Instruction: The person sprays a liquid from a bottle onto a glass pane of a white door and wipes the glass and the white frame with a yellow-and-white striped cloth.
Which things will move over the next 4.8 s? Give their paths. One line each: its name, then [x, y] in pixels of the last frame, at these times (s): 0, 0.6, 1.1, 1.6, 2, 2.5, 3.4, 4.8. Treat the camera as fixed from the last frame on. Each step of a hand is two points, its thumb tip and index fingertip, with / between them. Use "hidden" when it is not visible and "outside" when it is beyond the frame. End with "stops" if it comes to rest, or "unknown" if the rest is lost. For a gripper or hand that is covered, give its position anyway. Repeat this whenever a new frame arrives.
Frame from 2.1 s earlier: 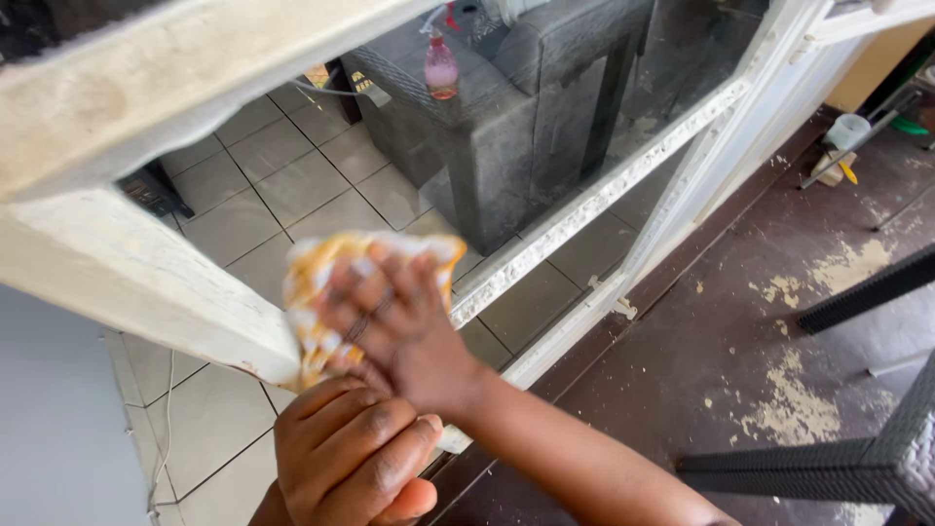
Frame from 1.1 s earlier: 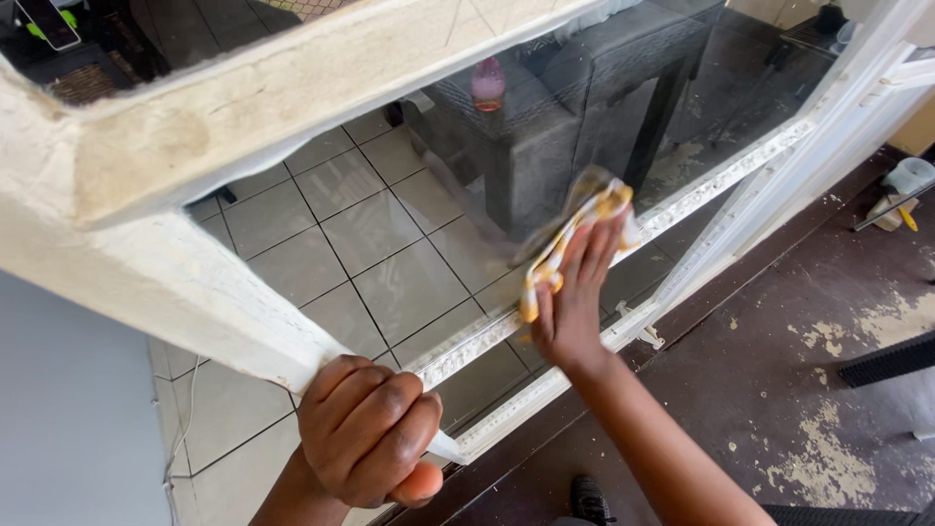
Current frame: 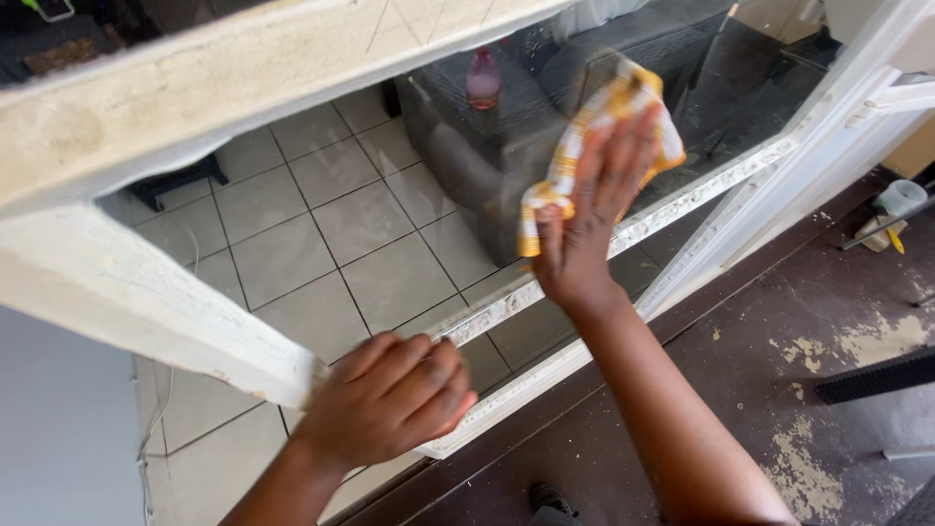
yellow-and-white striped cloth: [606, 146] [641, 202] [770, 82] [740, 103] [691, 154] [716, 163] [687, 171] outside
left hand: [474, 390]/[460, 367] [549, 330]/[573, 300] [574, 313]/[598, 284] [593, 303]/[619, 272] [607, 303]/[628, 269] [607, 306]/[622, 271] [615, 359]/[627, 336] [534, 521]/[540, 444]
right hand: [546, 205]/[593, 134] [603, 243]/[636, 192] [737, 114]/[819, 67] [706, 126]/[785, 86] [662, 201]/[737, 161] [697, 170]/[765, 138] [673, 178]/[731, 148] outside/[552, 486]

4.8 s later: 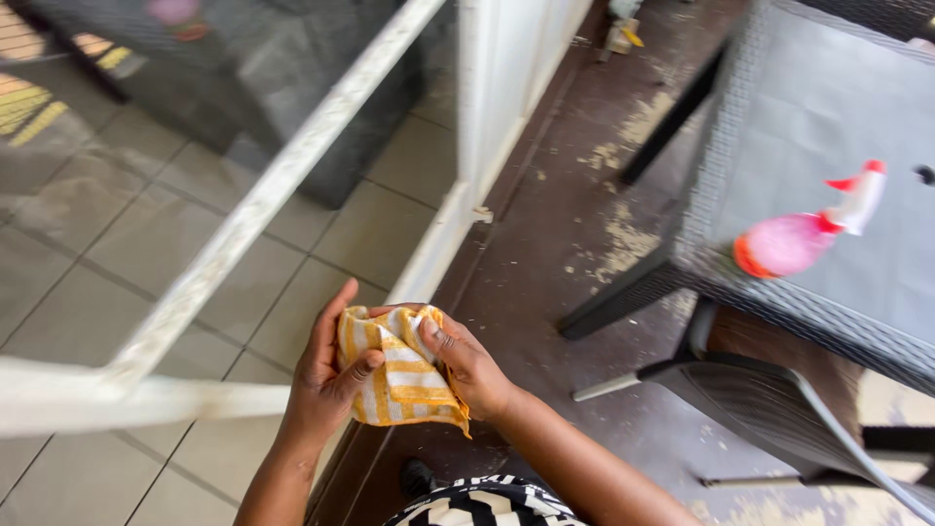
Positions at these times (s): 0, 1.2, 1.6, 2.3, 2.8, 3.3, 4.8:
yellow-and-white striped cloth: [400, 367] [458, 340] [388, 432] [427, 429] [454, 393] [538, 311] [428, 303]
pink spray bottle: [801, 237] [612, 237] [470, 367] [543, 288] [574, 329] [782, 192] hidden
left hand: [378, 352]/[363, 295] [432, 331]/[425, 319] [359, 436]/[353, 420] [401, 432]/[395, 412] [433, 390]/[424, 371] [526, 308]/[512, 284] [340, 340]/[302, 329]
right hand: [426, 321]/[383, 318] [576, 255]/[556, 224] [413, 366]/[393, 338] [484, 246]/[491, 231] [509, 312]/[508, 296] [752, 160]/[772, 133] [421, 299]/[411, 291]

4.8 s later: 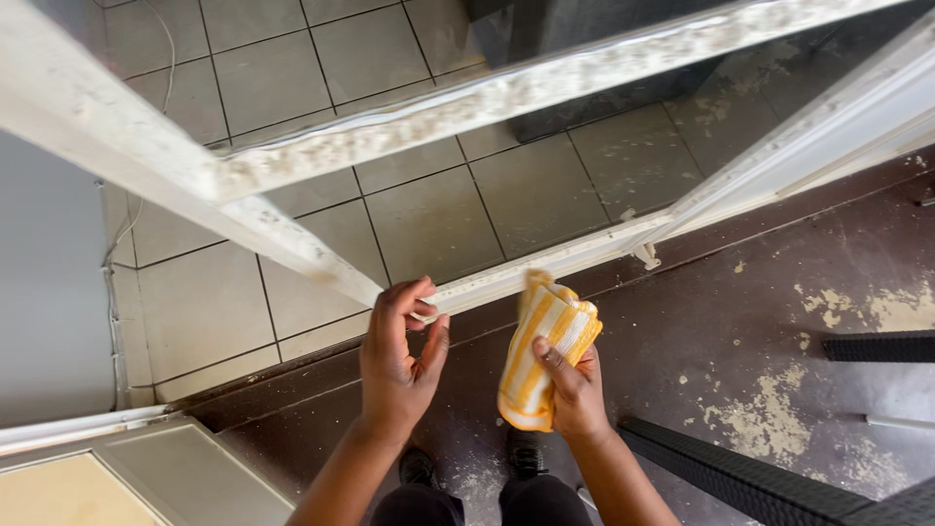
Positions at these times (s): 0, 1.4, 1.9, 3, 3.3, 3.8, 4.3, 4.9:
yellow-and-white striped cloth: [545, 351] [443, 241] [528, 176] [526, 197] [505, 122] [415, 201] [437, 39] [405, 196]
left hand: [445, 318]/[424, 280] [383, 271]/[380, 260] [367, 306]/[368, 299] [399, 314]/[393, 311] [401, 301]/[400, 295] [429, 295]/[401, 235] [361, 272]/[339, 207] [382, 290]/[382, 238]
right hand: [542, 342]/[540, 322] [389, 264]/[411, 243] [505, 194]/[570, 165] [499, 202]/[549, 172] [473, 131]/[507, 71] [371, 232]/[386, 198] [414, 77]/[436, 3] [380, 220]/[437, 193]

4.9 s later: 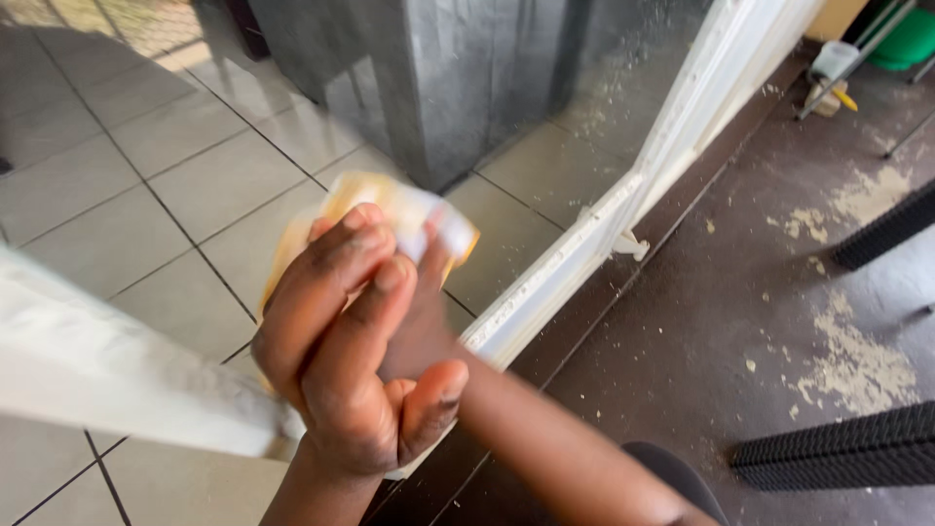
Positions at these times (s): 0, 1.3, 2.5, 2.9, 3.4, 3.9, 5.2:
yellow-and-white striped cloth: [380, 234] [613, 102] outside outside [633, 98] outside [505, 250]
left hand: [457, 379]/[399, 266] [665, 207]/[649, 143] outside outside [644, 99]/[656, 79] [660, 36]/outside [496, 282]/[507, 258]
right hand: [357, 297]/[430, 200] [549, 140]/[679, 91] [614, 215]/[645, 161] [614, 228]/[647, 181] [631, 237]/[667, 192] [663, 254]/[693, 215] [605, 309]/[612, 276]

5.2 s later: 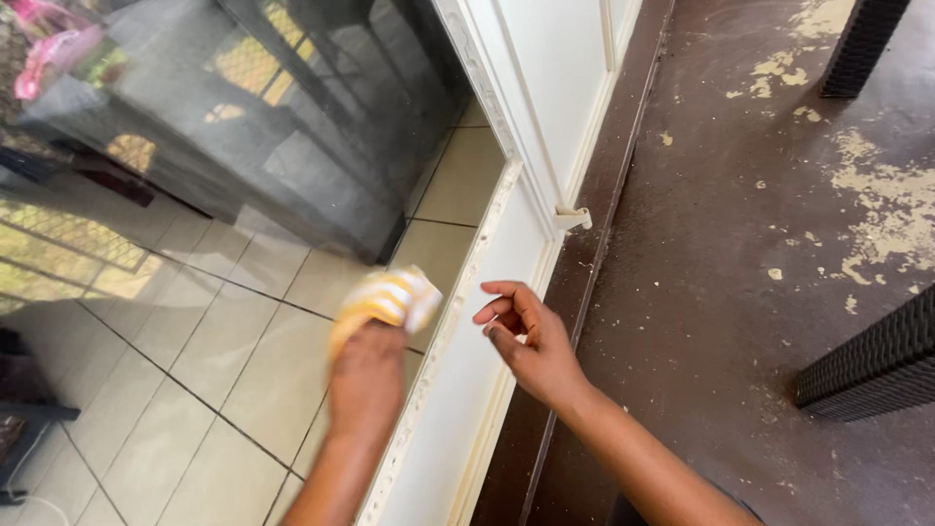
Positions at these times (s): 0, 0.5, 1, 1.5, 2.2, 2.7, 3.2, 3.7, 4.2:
yellow-and-white striped cloth: [384, 307] [395, 389] [285, 360] [271, 494] outside outside outside outside outside
left hand: [388, 343]/[391, 313] [395, 422]/[402, 399] [293, 417]/[300, 396] outside/[288, 522] outside unknown
right hand: [489, 329]/[482, 292] [447, 382]/[430, 347] [352, 432]/[338, 402] outside outside outside outside outside outside

